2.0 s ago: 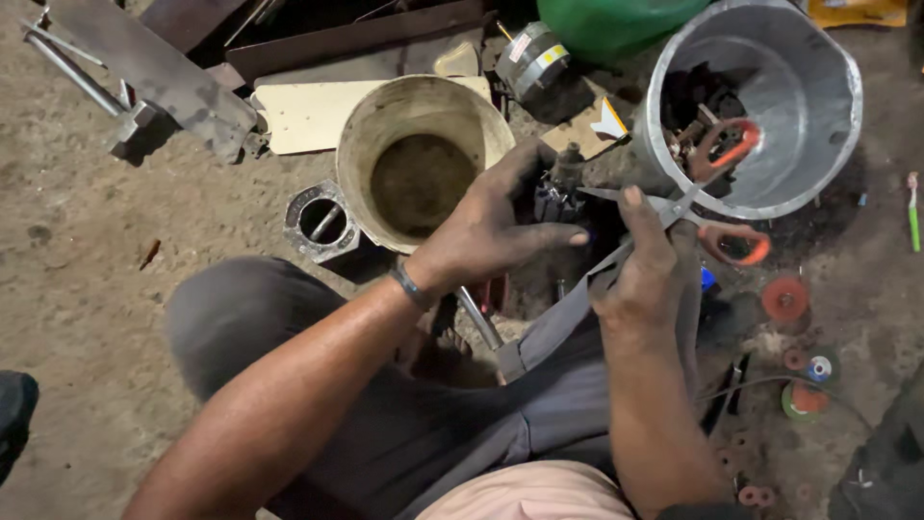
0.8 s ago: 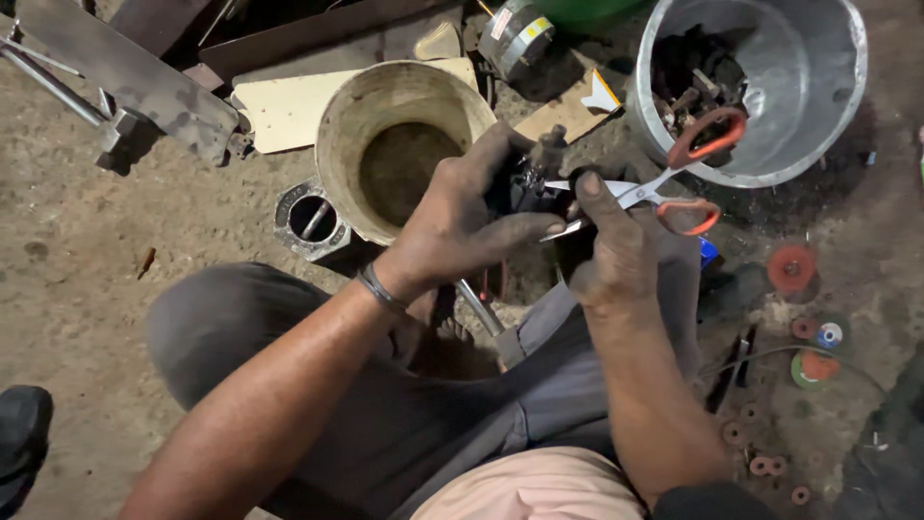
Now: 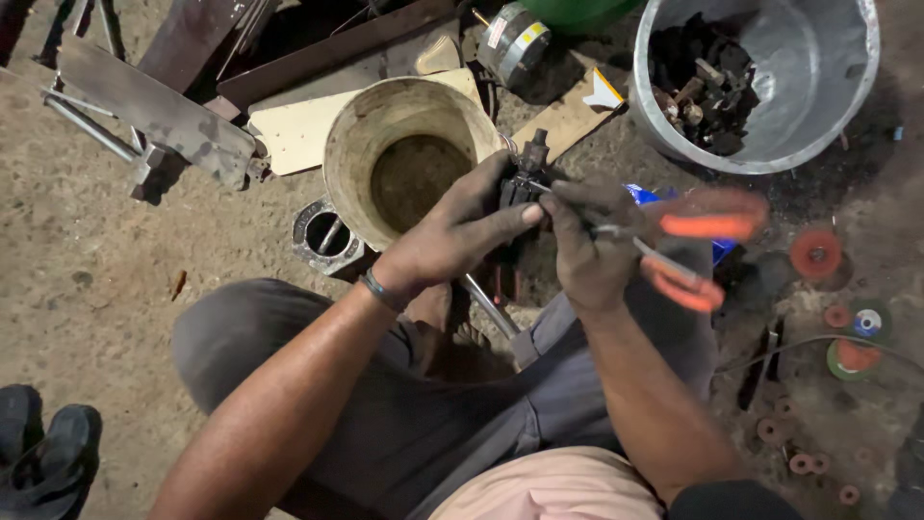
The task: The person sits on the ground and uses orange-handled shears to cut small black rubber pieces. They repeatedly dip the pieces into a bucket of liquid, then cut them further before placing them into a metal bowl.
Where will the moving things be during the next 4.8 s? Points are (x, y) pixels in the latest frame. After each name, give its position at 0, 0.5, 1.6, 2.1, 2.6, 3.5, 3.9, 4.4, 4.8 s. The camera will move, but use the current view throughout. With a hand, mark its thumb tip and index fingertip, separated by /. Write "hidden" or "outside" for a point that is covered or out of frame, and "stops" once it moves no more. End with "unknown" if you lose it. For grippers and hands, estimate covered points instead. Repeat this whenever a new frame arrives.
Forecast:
orange-handled scissors: (632, 238) (592, 268) (622, 238) (633, 246) (603, 283) (647, 289) (715, 285) (719, 287) (565, 371)
black motor armature with shaft: (521, 192) (515, 175) (497, 160) (509, 159) (490, 184) (502, 179) (529, 219) (510, 197) (468, 131)
left hand: (536, 214)/(537, 166) (507, 204)/(500, 129) (482, 173)/(504, 111) (501, 175)/(494, 109) (464, 144)/(496, 118) (526, 176)/(535, 137) (550, 261)/(557, 189) (560, 230)/(536, 143) (489, 124)/(480, 85)
right hand: (545, 198)/(558, 190) (537, 205)/(549, 204) (563, 200)/(556, 200) (582, 192)/(582, 197) (539, 228)/(547, 219) (581, 227)/(597, 221) (643, 210)/(658, 215) (639, 213)/(666, 207) (500, 302)/(508, 286)

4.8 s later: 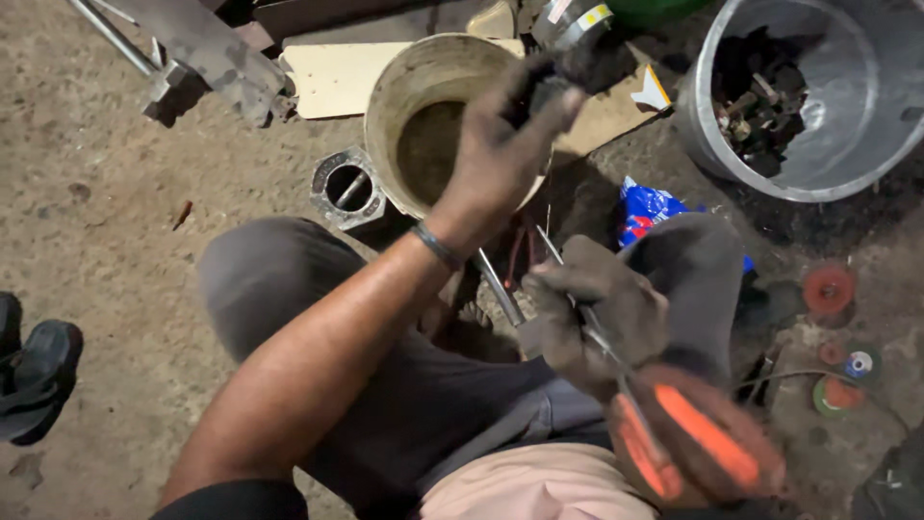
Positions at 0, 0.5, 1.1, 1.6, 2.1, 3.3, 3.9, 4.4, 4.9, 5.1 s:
orange-handled scissors: (614, 361) (811, 301) (814, 320) (817, 337) (710, 207) hidden hidden hidden hidden hidden
black motor armature with shaft: (549, 94) (532, 142) (545, 133) (430, 26) (460, 66) (522, 114) (554, 140) (539, 127) (576, 134) (560, 123)
left hand: (577, 89)/(571, 46) (563, 89)/(573, 96) (557, 158)/(548, 99) (470, 19)/(470, 20) outside/(444, 12) (548, 118)/(543, 114) (577, 161)/(566, 133) (567, 124)/(568, 130) (587, 158)/(584, 136) (590, 144)/(592, 100)
right hand: (552, 280)/(569, 264) (772, 214)/(755, 226) (894, 237)/(879, 261) (761, 249)/(778, 259) (681, 166)/(672, 169) (771, 102)/(747, 120) (635, 130)/(629, 136) (568, 164)/(573, 166) (628, 146)/(627, 142) (630, 149)/(627, 143)

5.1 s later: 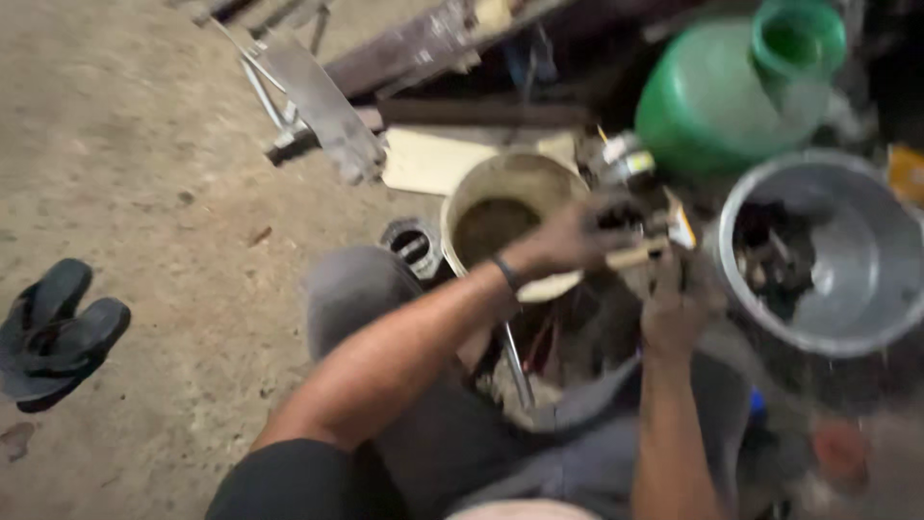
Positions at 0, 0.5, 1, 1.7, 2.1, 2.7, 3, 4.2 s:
black motor armature with shaft: (621, 221) (624, 220) (582, 202) (623, 255) (601, 238) (570, 164) (556, 174) (631, 191)
left hand: (643, 242)/(649, 210) (637, 226)/(641, 216) (585, 153)/(592, 170) (604, 270)/(614, 243) (589, 227)/(594, 188) (576, 138)/(581, 140) (564, 163)/(565, 152) (644, 226)/(644, 146)
right hand: (672, 256)/(669, 251) (660, 255)/(666, 246) (654, 259)/(656, 259) (737, 264)/(736, 267) (668, 283)/(661, 286) (630, 237)/(616, 230) (604, 233)/(597, 227) (608, 263)/(619, 266)

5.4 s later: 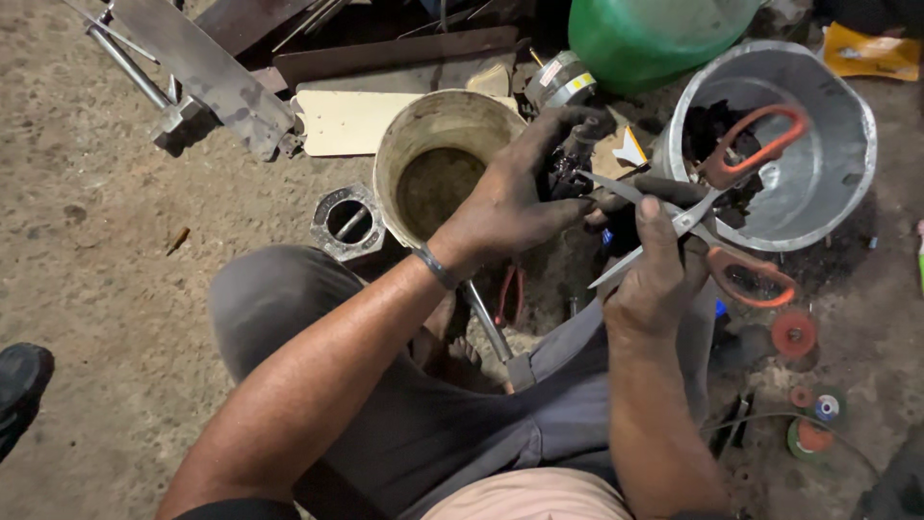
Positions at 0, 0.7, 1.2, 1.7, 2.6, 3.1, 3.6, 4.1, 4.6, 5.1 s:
orange-handled scissors: (684, 221) (689, 233) (716, 220) (696, 230) (677, 205) (717, 204) (649, 230) (694, 215) (700, 227) (689, 228)
black motor armature with shaft: (563, 173) (569, 179) (584, 175) (573, 176) (574, 184) (587, 174) (576, 142) (593, 179) (585, 197) (577, 199)
left hand: (591, 208)/(587, 115) (592, 208)/(595, 111) (592, 212)/(607, 121) (589, 207)/(587, 125) (594, 217)/(590, 123) (575, 191)/(585, 124) (561, 144)/(564, 108) (583, 171)/(576, 114) (564, 203)/(613, 148) (553, 187)/(593, 149)
right hand: (651, 204)/(652, 183) (644, 208)/(651, 191) (668, 199)/(674, 180) (657, 204)/(664, 192) (660, 188)/(646, 179) (670, 180)/(668, 168) (602, 199)/(619, 193) (664, 183)/(679, 163) (662, 198)/(682, 178) (649, 205)/(666, 190)

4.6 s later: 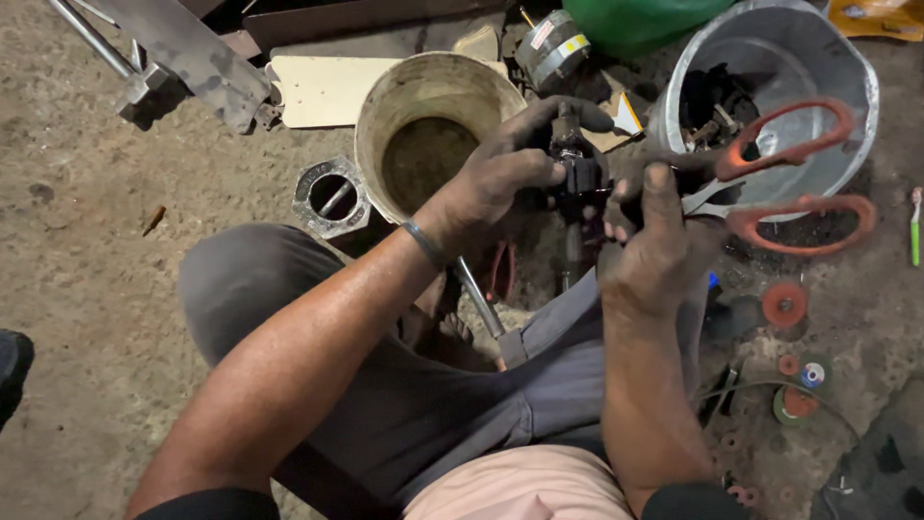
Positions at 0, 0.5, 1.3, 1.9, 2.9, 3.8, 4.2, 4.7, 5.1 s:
orange-handled scissors: (696, 202) (685, 203) (725, 229) (784, 210) (627, 259) (750, 236) (673, 245) (661, 221) (668, 227)
black motor armature with shaft: (576, 173) (568, 175) (576, 162) (557, 129) (491, 118) (544, 142) (553, 157) (553, 183) (539, 148)
left hand: (553, 180)/(605, 120) (543, 163)/(584, 121) (589, 202)/(599, 106) (592, 160)/(561, 74) (504, 60)/(491, 79) (543, 86)/(553, 127) (565, 109)/(559, 161) (579, 133)/(555, 179) (528, 97)/(549, 105)
right hand: (657, 173)/(677, 151) (643, 180)/(662, 164) (691, 200)/(695, 189) (742, 179)/(723, 193) (586, 243)/(592, 231) (734, 214)/(728, 192) (624, 197)/(631, 185) (622, 185)/(617, 193) (650, 193)/(637, 194)

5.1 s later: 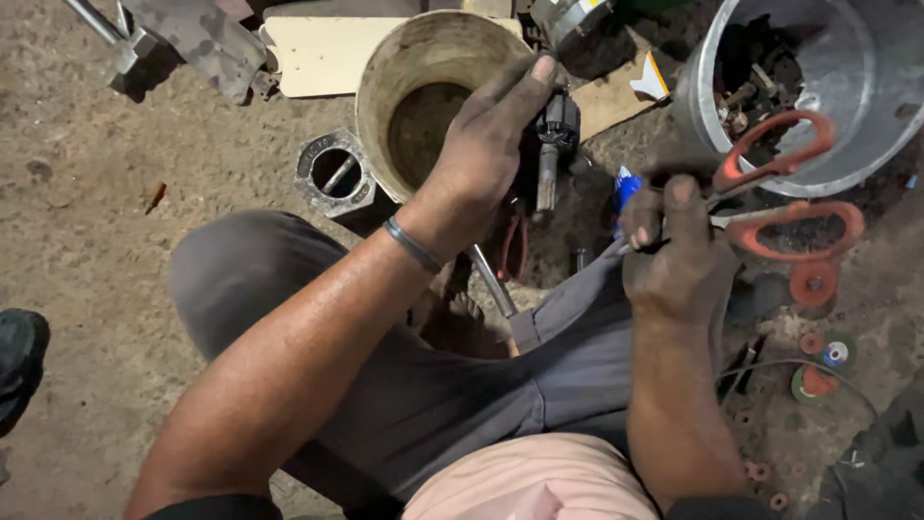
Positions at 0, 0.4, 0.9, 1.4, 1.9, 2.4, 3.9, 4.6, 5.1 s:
orange-handled scissors: (700, 214) (636, 199) (655, 184) (650, 210) (632, 216) (685, 230) (662, 200) (667, 213) (637, 204)
black motor armature with shaft: (557, 123) (571, 157) (584, 141) (565, 130) (562, 166) (587, 197) (571, 162) (547, 122) (534, 129)
left hand: (546, 63)/(569, 71) (583, 98)/(601, 79) (589, 89)/(601, 59) (579, 120)/(593, 69) (585, 132)/(589, 87) (598, 223)/(603, 165) (584, 184)/(589, 147) (586, 120)/(562, 102) (523, 51)/(548, 95)
right hand: (682, 175)/(666, 175) (582, 177)/(616, 133) (605, 164)/(635, 150) (613, 185)/(644, 158) (602, 177)/(620, 165) (672, 183)/(689, 176) (646, 164)/(676, 154) (657, 173)/(618, 180) (638, 173)/(636, 170)

